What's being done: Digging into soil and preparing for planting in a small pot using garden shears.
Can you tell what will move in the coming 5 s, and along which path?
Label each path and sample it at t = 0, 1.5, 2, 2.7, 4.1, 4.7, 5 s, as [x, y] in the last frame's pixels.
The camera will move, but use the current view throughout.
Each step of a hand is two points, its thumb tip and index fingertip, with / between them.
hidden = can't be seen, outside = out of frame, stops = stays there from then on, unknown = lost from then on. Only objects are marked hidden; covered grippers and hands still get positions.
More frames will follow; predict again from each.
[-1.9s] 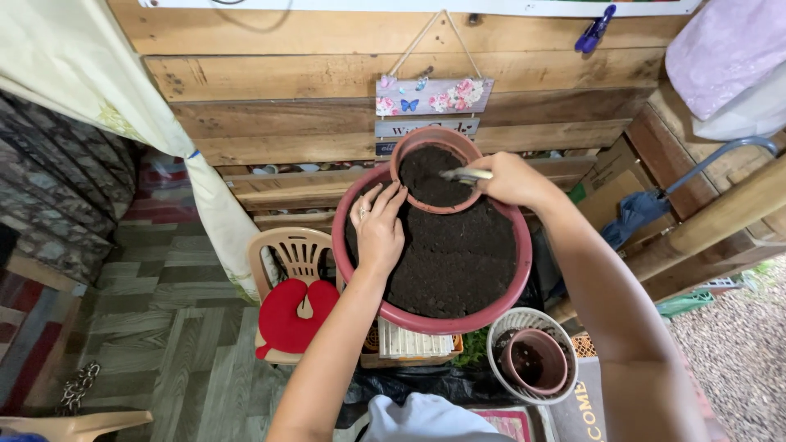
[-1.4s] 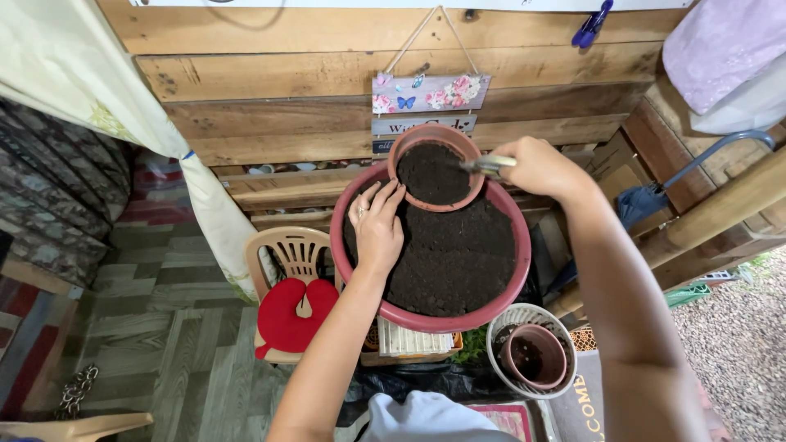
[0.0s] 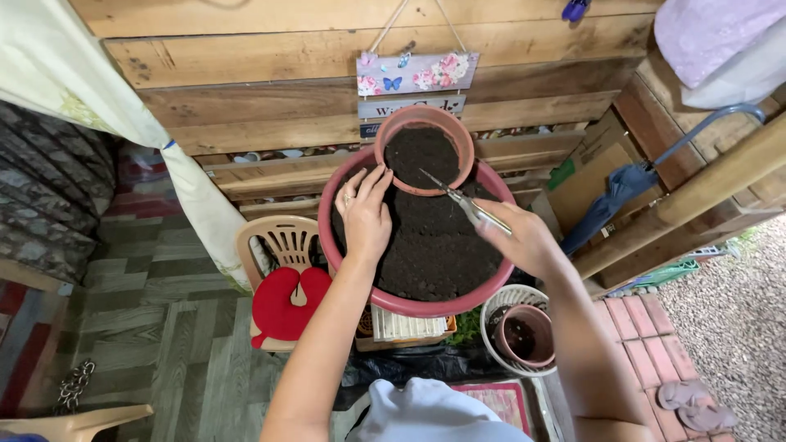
metal garden shears: [467, 205] [443, 254] [474, 230] [445, 123] [448, 231] [485, 204] [463, 146]
right hand: [481, 230]/[478, 203] [453, 273]/[449, 235] [481, 249]/[475, 208] [450, 132]/[443, 118] [458, 247]/[444, 215] [497, 221]/[478, 188] [465, 165]/[458, 131]

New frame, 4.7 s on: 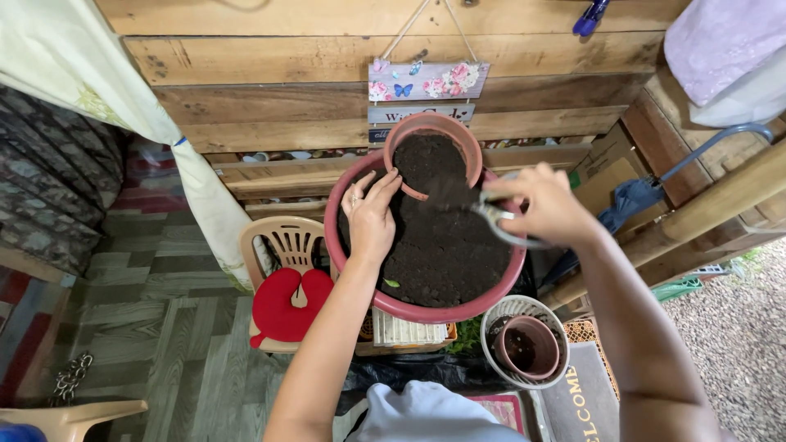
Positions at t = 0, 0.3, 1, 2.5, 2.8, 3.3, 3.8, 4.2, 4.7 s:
metal garden shears: [491, 211] [472, 153] [466, 151] [496, 177] [516, 219] [482, 219] [458, 234] [481, 222] [468, 152]
right hand: [502, 228]/[486, 195] [473, 172]/[467, 139] [473, 166]/[465, 136] [515, 191]/[506, 162] [528, 240]/[518, 206] [494, 237]/[483, 205] [468, 250]/[454, 216] [494, 242]/[477, 206] [477, 160]/[465, 133]

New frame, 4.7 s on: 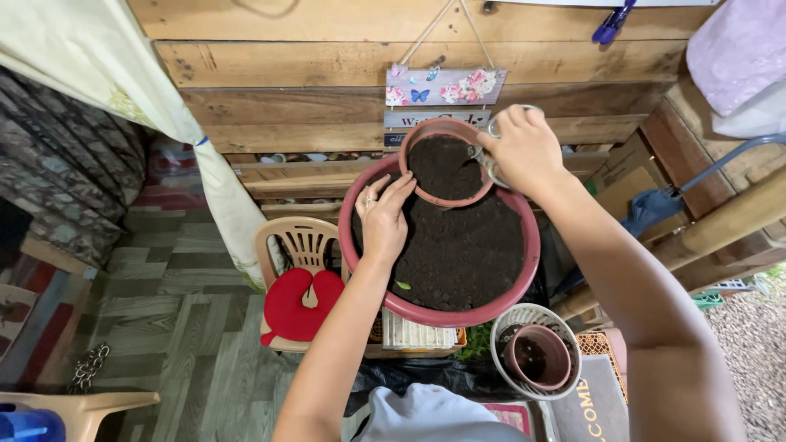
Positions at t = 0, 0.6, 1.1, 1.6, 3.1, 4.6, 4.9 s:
metal garden shears: [484, 157] [497, 165] [479, 256] [472, 252] [487, 249] [493, 161] [497, 160]
right hand: [492, 166]/[482, 138] [509, 180]/[501, 152] [506, 272]/[484, 241] [490, 269]/[464, 237] [498, 266]/[483, 230] [503, 173]/[497, 150] [501, 170]/[498, 150]

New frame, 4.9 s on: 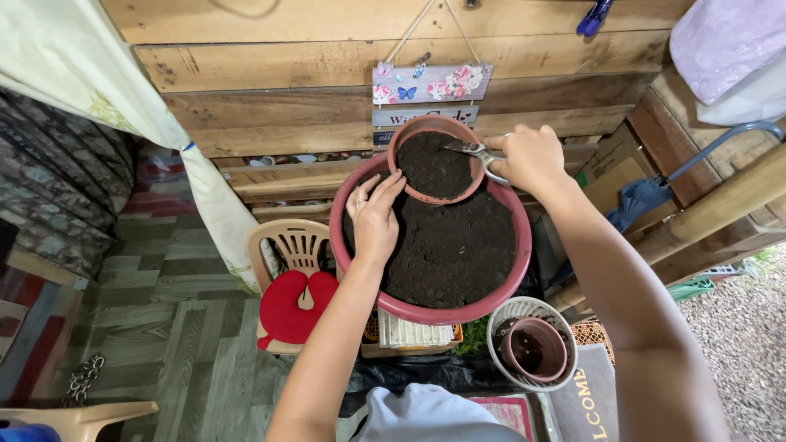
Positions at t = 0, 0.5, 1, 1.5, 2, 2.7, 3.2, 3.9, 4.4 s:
metal garden shears: [484, 155] [475, 160] [491, 185] [451, 180] [481, 197] [481, 208] [485, 225] [514, 247] [510, 265]
right hand: [488, 165]/[484, 145] [481, 169]/[475, 147] [500, 197]/[493, 175] [461, 191]/[455, 168] [486, 215]/[492, 177] [484, 237]/[489, 197] [493, 253]/[493, 212] [531, 253]/[522, 240] [540, 274]/[516, 260]

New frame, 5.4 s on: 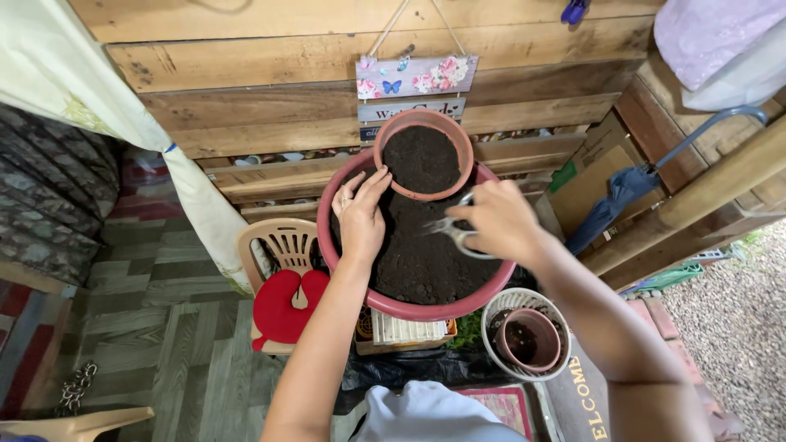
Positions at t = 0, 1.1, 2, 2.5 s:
metal garden shears: [454, 227] [467, 243] [459, 125] [475, 161]
right hand: [466, 241]/[451, 213] [477, 256]/[464, 218] [475, 124]/[469, 109] [481, 175]/[475, 155]

